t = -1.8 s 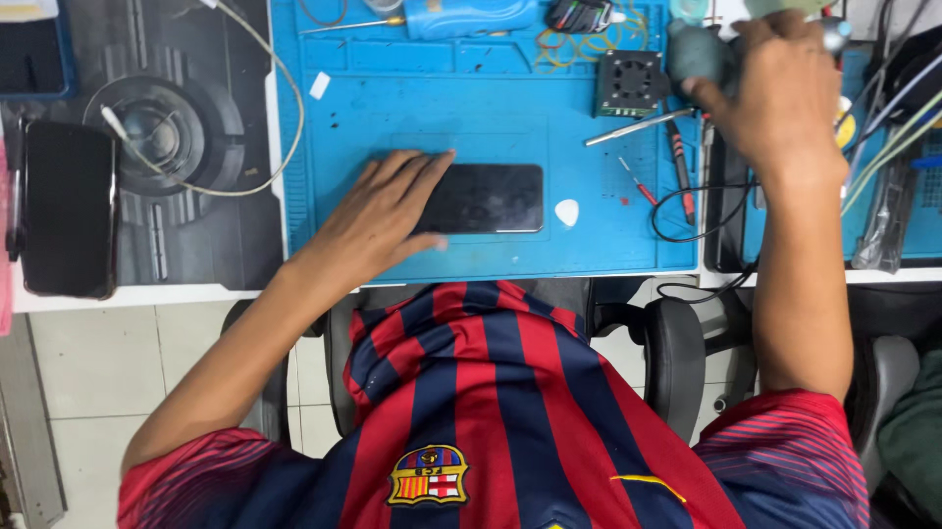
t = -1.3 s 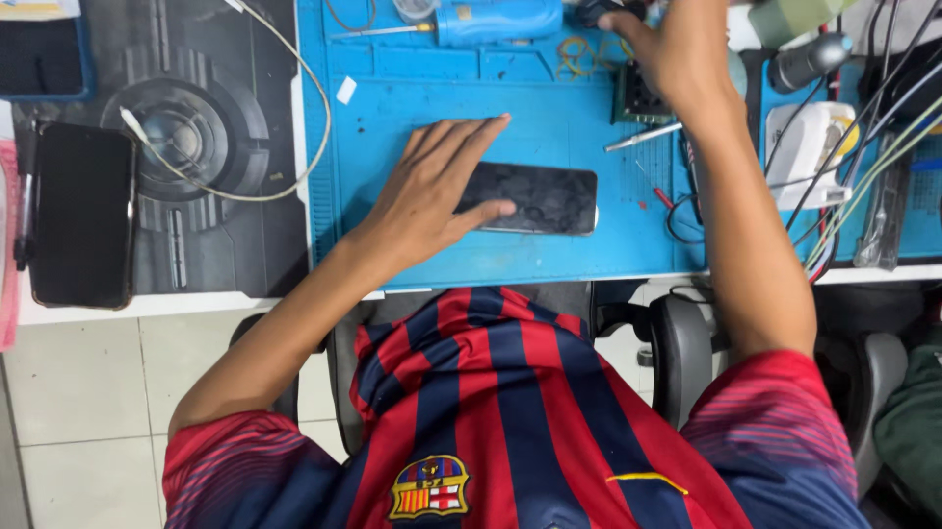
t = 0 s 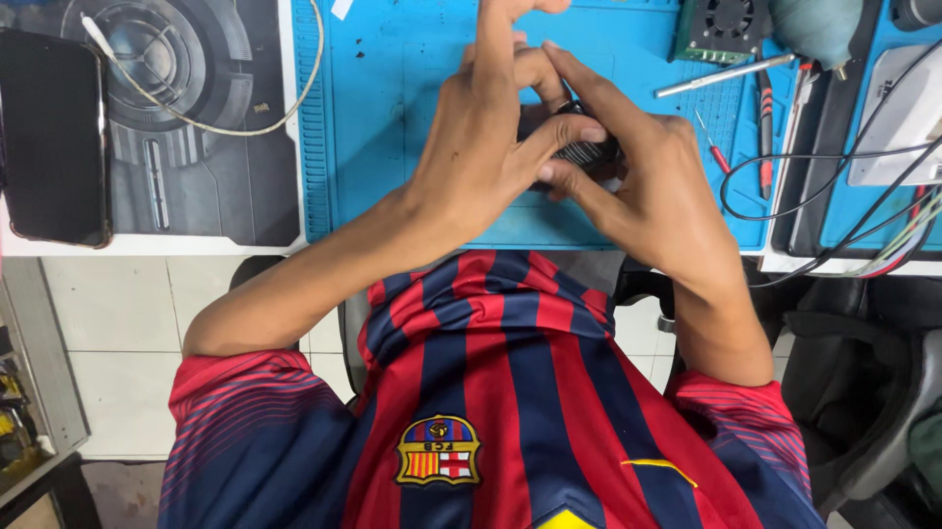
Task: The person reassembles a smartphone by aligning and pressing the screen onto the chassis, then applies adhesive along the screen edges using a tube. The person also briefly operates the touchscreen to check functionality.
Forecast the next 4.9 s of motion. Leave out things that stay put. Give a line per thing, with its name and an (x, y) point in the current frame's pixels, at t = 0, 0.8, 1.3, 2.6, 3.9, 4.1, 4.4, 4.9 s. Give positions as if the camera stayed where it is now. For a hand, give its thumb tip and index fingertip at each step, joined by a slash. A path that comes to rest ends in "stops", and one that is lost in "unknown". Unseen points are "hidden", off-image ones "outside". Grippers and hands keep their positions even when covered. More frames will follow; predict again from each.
black-screen smartphone with blue frame: (567, 159) (567, 159) (538, 158) (694, 86) (662, 77) (665, 79) stops
black adhesive tube: (583, 143) (573, 105) (665, 114) (734, 222) (707, 218) (719, 212) (717, 217) (686, 240)
small white tube cap: hidden (507, 113) hidden (404, 49) stops
left hand: (591, 126)/(561, 9) (499, 115)/(476, 107) (471, 213)/(491, 90) (566, 116)/(752, 40) (537, 114)/(732, 33) (540, 111)/(733, 37) (544, 111)/(735, 39) (548, 112)/(735, 41)
right hand: (546, 169)/(562, 51) (558, 119)/(593, 80) (664, 135)/(669, 94) (681, 170)/(776, 198) (680, 166)/(747, 200) (688, 161)/(757, 193) (691, 164)/(759, 197) (653, 159)/(731, 215)

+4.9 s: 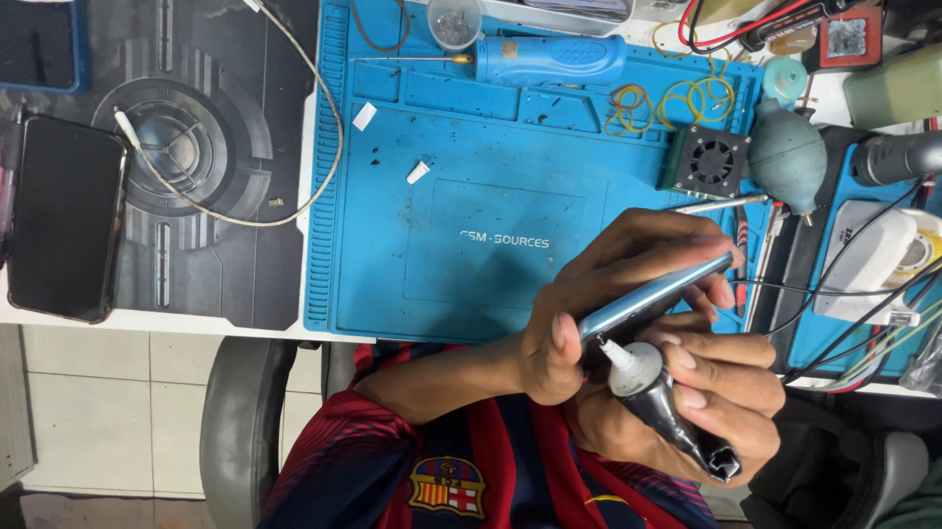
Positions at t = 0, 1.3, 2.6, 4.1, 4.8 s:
black-screen smartphone with blue frame: (652, 301) (625, 285) (629, 223) (644, 217) (648, 219)
black adhesive tube: (662, 404) (646, 401) (626, 434) (623, 432) (631, 427)
left hand: (551, 323)/(710, 251) (522, 292)/(672, 211) (401, 276)/(573, 211) (421, 261)/(606, 266) (420, 261)/(598, 258)
right hand: (637, 330)/(702, 388) (609, 343)/(681, 382) (616, 353)/(660, 401) stops

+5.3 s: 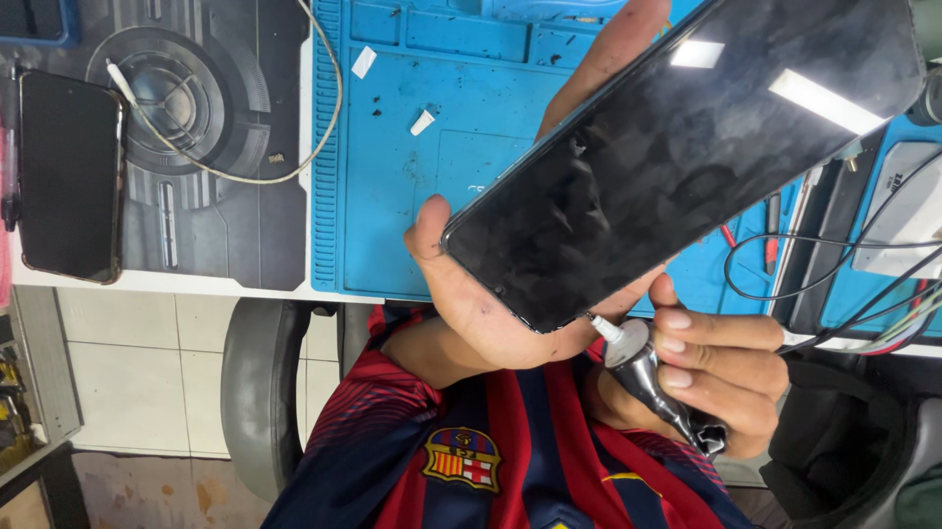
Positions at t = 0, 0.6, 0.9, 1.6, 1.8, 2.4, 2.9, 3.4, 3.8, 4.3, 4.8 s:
black-screen smartphone with blue frame: (677, 154) (671, 154) (671, 154) (671, 161) (670, 160) (676, 160) (683, 161) (686, 167) (684, 169) (686, 172) (669, 167)
black adhesive tube: (651, 381) (630, 396) (636, 390) (662, 377) (665, 375) (679, 374) (673, 379) (674, 382) (685, 377) (688, 382) (742, 378)
left hand: (414, 203)/(609, 123) (419, 224)/(603, 104) (425, 207)/(603, 218) (426, 213)/(606, 225) (428, 213)/(610, 228) (423, 210)/(634, 70) (423, 210)/(640, 88) (438, 218)/(637, 97) (440, 227)/(641, 87) (443, 229)/(639, 102) (424, 220)/(614, 86)
right hand: (629, 320)/(675, 365) (609, 349)/(665, 371) (605, 330)/(667, 358) (641, 326)/(689, 360) (641, 319)/(693, 358) (656, 310)/(714, 356) (649, 330)/(704, 362) (657, 335)/(711, 364) (683, 333)/(716, 363) (676, 320)/(725, 365) (707, 298)/(767, 342)

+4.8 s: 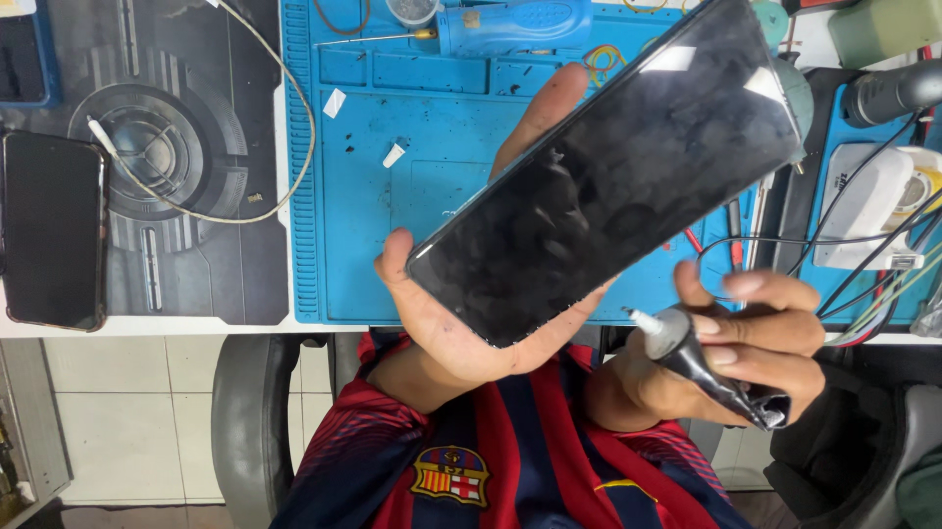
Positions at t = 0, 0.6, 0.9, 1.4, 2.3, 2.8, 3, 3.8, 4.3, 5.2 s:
black-screen smartphone with blue frame: (606, 176) (590, 170) (588, 169) (591, 169) (591, 173) (593, 179) (596, 181) (598, 186) (582, 227) (574, 225)
black adhesive tube: (704, 367) (661, 352) (663, 346) (651, 351) (679, 343) (680, 344) (675, 349) (688, 347) (740, 355) (688, 361)
left hand: (385, 241)/(557, 107) (366, 228)/(542, 108) (370, 227)/(553, 93) (371, 225)/(549, 106) (376, 230)/(557, 99) (381, 230)/(559, 92) (382, 235)/(559, 99) (382, 234)/(560, 99) (397, 203)/(576, 199) (412, 206)/(581, 209)
right hand: (664, 294)/(724, 332) (630, 269)/(686, 314) (635, 281)/(682, 318) (626, 290)/(672, 322) (653, 280)/(697, 313) (665, 281)/(702, 317) (667, 280)/(709, 316) (672, 285)/(715, 319) (711, 303)/(764, 328) (661, 308)/(707, 333)

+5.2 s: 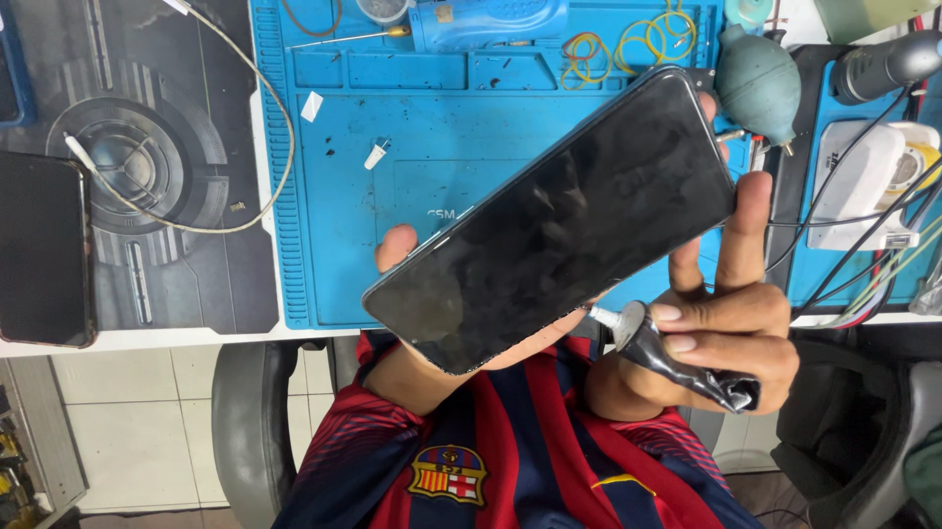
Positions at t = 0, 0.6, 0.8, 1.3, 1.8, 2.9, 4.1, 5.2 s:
black-screen smartphone with blue frame: (552, 223) (552, 229) (552, 230) (554, 232) hidden (557, 240) (549, 245) (568, 250)
black adhesive tube: (674, 357) (664, 365) (679, 362) (689, 358) (704, 356) (714, 355) (714, 362) (742, 363)
right hand: (643, 304)/(693, 327) (633, 309)/(688, 333) (645, 307)/(700, 328) (657, 290)/(714, 324) (659, 298)/(722, 326) (670, 299)/(740, 325) (672, 307)/(743, 334) (694, 311)/(766, 334)

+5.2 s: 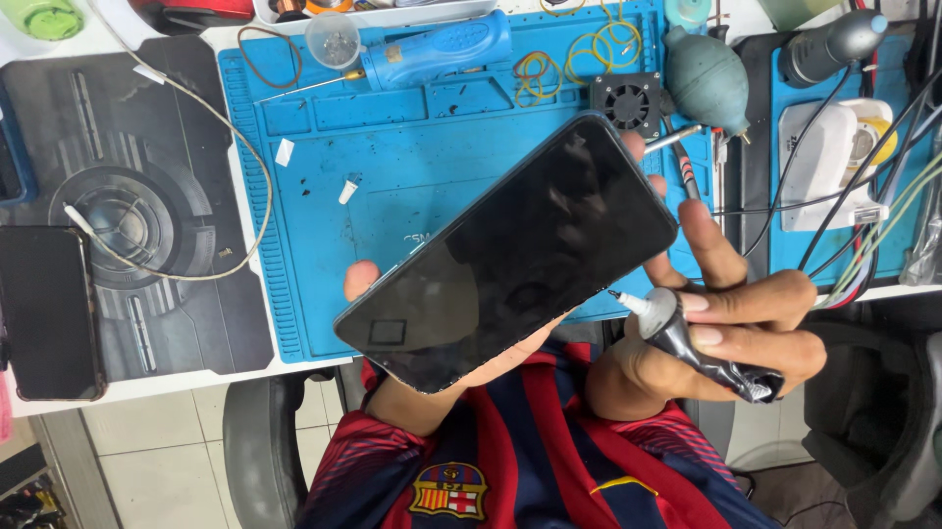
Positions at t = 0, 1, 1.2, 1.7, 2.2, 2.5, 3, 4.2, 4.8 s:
black-screen smartphone with blue frame: (509, 256) (508, 263) (510, 264) (509, 268) (512, 272) (513, 272) (515, 277) (534, 289) (526, 261)
black adhesive tube: (698, 345) (705, 347) (716, 340) (724, 342) (730, 346) (724, 350) (737, 341) (770, 337) (688, 354)
left hand: (345, 267)/(552, 178) (346, 271)/(550, 189) (351, 275)/(549, 189) (351, 273)/(548, 194) (353, 271)/(559, 195) (350, 276)/(556, 196) (502, 238)/(602, 162) (365, 290)/(596, 186) (429, 255)/(521, 136)
right hand: (643, 299)/(722, 315) (668, 267)/(738, 306) (680, 262)/(748, 306) (681, 274)/(759, 314) (689, 273)/(770, 318) (678, 267)/(765, 317) (717, 282)/(774, 319) (733, 269)/(812, 311) (669, 364)/(694, 330)

